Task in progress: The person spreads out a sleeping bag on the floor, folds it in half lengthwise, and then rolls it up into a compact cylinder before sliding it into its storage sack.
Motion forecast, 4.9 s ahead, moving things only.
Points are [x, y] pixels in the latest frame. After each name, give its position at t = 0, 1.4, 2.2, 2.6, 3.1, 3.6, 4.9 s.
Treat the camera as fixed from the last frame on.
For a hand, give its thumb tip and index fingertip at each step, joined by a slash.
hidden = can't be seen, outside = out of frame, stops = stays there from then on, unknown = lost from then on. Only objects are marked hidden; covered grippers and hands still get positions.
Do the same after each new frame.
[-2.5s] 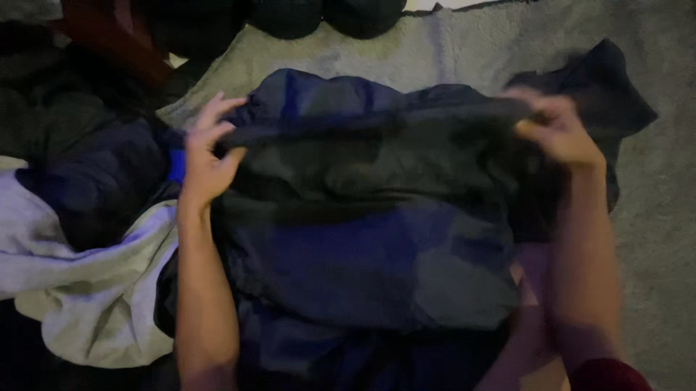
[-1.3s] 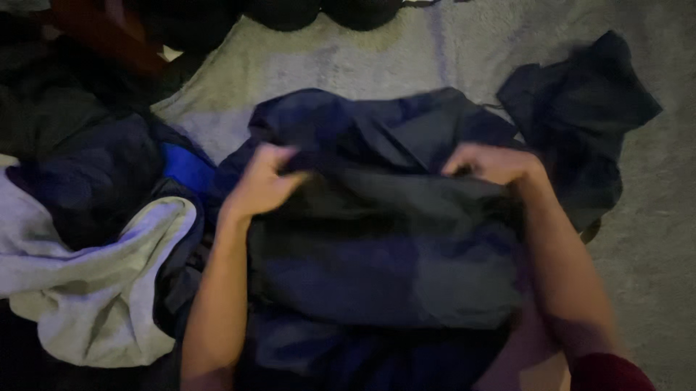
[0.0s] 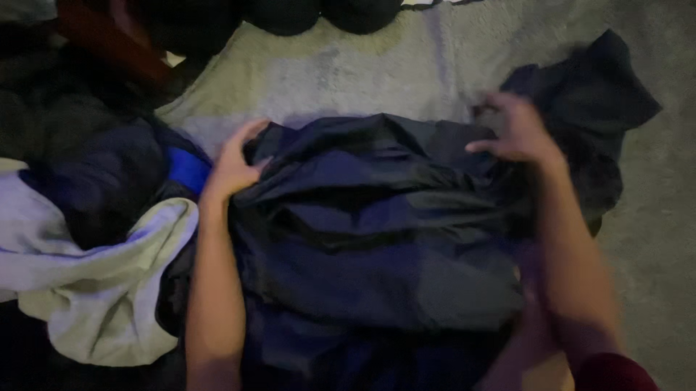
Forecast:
dark navy sleeping bag: [375, 244] [373, 215] [373, 212] [374, 211] [369, 223] [366, 228] [369, 231]
left hand: [279, 164]/[275, 118] [338, 196]/[329, 161] [258, 136]/[239, 145] [242, 120]/[244, 137] [228, 156]/[220, 163] [237, 154]/[216, 179] [216, 197]/[203, 197]
right hand: [465, 159]/[480, 108] [445, 156]/[456, 141] [531, 106]/[541, 98] [513, 76]/[510, 86] [510, 116]/[514, 114] [493, 146]/[502, 151] [528, 149]/[521, 117]

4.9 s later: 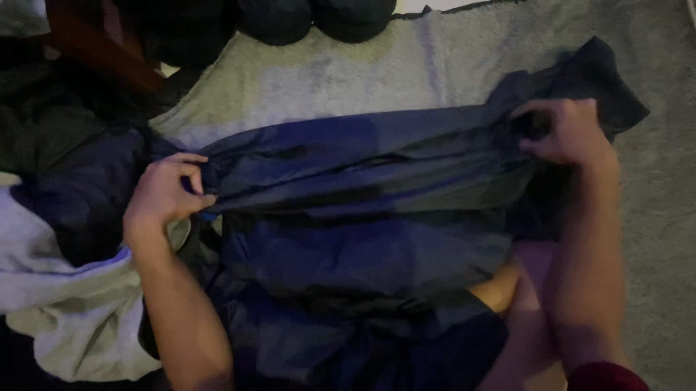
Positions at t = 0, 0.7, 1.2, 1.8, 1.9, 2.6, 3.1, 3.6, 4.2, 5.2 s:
left hand: [210, 206]/[197, 205] [238, 190]/[221, 183] [222, 167]/[216, 154] [150, 175]/[149, 171] [165, 167]/[168, 173] [210, 184]/[195, 171] [298, 212]/[289, 206] [206, 185]/[189, 199] [229, 210]/[198, 174] [211, 194]/[192, 205]
right hand: [520, 152]/[512, 121] [517, 163]/[500, 136] [514, 150]/[508, 129] [558, 112]/[548, 109] [557, 116]/[549, 104] [464, 170]/[467, 153] [481, 129]/[496, 117] [506, 126]/[518, 113] [580, 123]/[580, 127] [505, 146]/[532, 141]

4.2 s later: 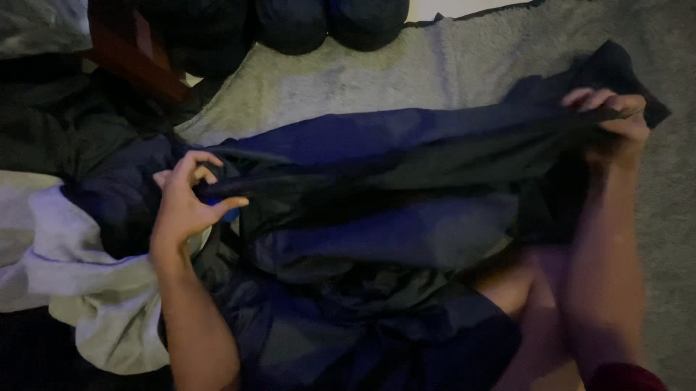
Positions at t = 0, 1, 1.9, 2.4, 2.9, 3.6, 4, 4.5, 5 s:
dark navy sleeping bag: [372, 239] [376, 237] [376, 233] [376, 243] [394, 216] [389, 193] [394, 193] [385, 194] [386, 192]
left hand: [248, 207]/[220, 173] [232, 193]/[214, 203] [198, 166]/[198, 163] [146, 232]/[136, 226] [127, 147]/[115, 126] [229, 93]/[211, 90] [288, 93]/[284, 73] [288, 109]/[282, 110] [265, 78]/[256, 77]
right hand: [596, 122]/[596, 126] [521, 147]/[548, 142] [560, 103]/[597, 98] [628, 134]/[655, 102] [680, 62]/outside [502, 36]/[514, 39] [437, 77]/[438, 58] [447, 67]/[448, 63] [462, 33]/[476, 37]

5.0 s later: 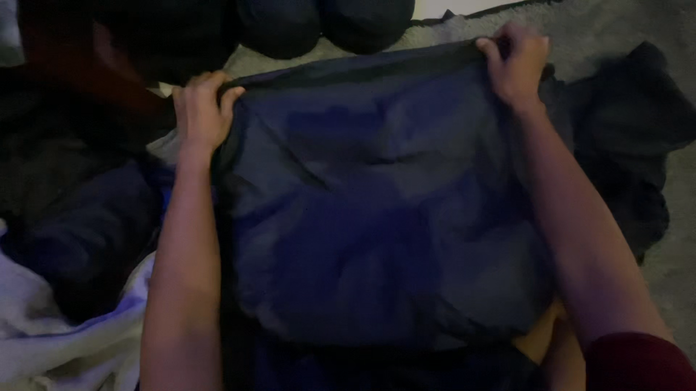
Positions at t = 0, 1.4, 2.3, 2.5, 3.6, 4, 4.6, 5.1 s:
dark navy sleeping bag: [386, 212] [385, 242] [367, 249] [369, 256] [388, 278] [386, 266] [398, 326] [378, 207]
left hand: [247, 86]/[236, 85] [307, 313]/[303, 289] [354, 301]/[341, 255] [359, 313]/[344, 259] [301, 365]/[283, 332] [225, 362]/[243, 334] outside [277, 200]/[263, 178]
right hand: [472, 34]/[488, 39] [445, 263]/[445, 212] [353, 362]/[374, 289] outside/[359, 316] [466, 338]/[447, 308] [524, 313]/[514, 290] unknown

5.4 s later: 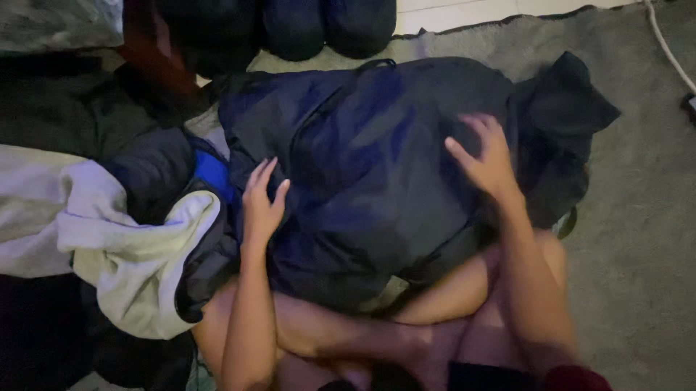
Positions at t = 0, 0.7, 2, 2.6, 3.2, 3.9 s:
dark navy sleeping bag: [368, 179] [368, 167] [364, 151] [367, 140] [377, 177] [370, 165]
left hand: [291, 189]/[279, 168] [293, 224]/[269, 210] [375, 249]/[337, 236] [355, 211]/[322, 201] [301, 265]/[301, 272] [234, 232]/[225, 236]
right hand: [448, 151]/[456, 129] [456, 192]/[489, 155] [398, 224]/[446, 160] [409, 200]/[440, 158] [471, 208]/[487, 173] [473, 205]/[490, 182]

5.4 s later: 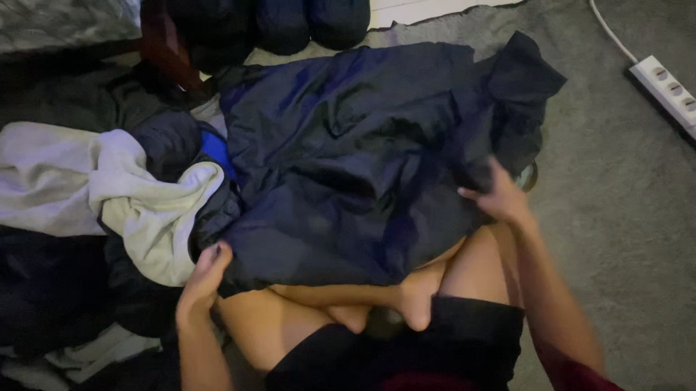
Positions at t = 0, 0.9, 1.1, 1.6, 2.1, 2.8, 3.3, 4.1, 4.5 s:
dark navy sleeping bag: [353, 174] [377, 185] [378, 186] [371, 177] [369, 177] [362, 125] [363, 145] [356, 146] [361, 165]
left hand: [229, 243]/[239, 243] [198, 264]/[197, 289] [235, 112]/[232, 133] [233, 87]/[221, 98] [245, 118]/[213, 110] [230, 57]/[179, 38] [274, 204]/[268, 179] [254, 252]/[261, 247] [225, 303]/[204, 292]
right hand: [460, 194]/[490, 158] [517, 184]/[541, 149] [429, 110]/[434, 91] [457, 48]/[474, 43] [446, 79]/[457, 59] [425, 14]/outside [429, 139]/[436, 105] [479, 191]/[516, 164] [533, 211]/[531, 175]

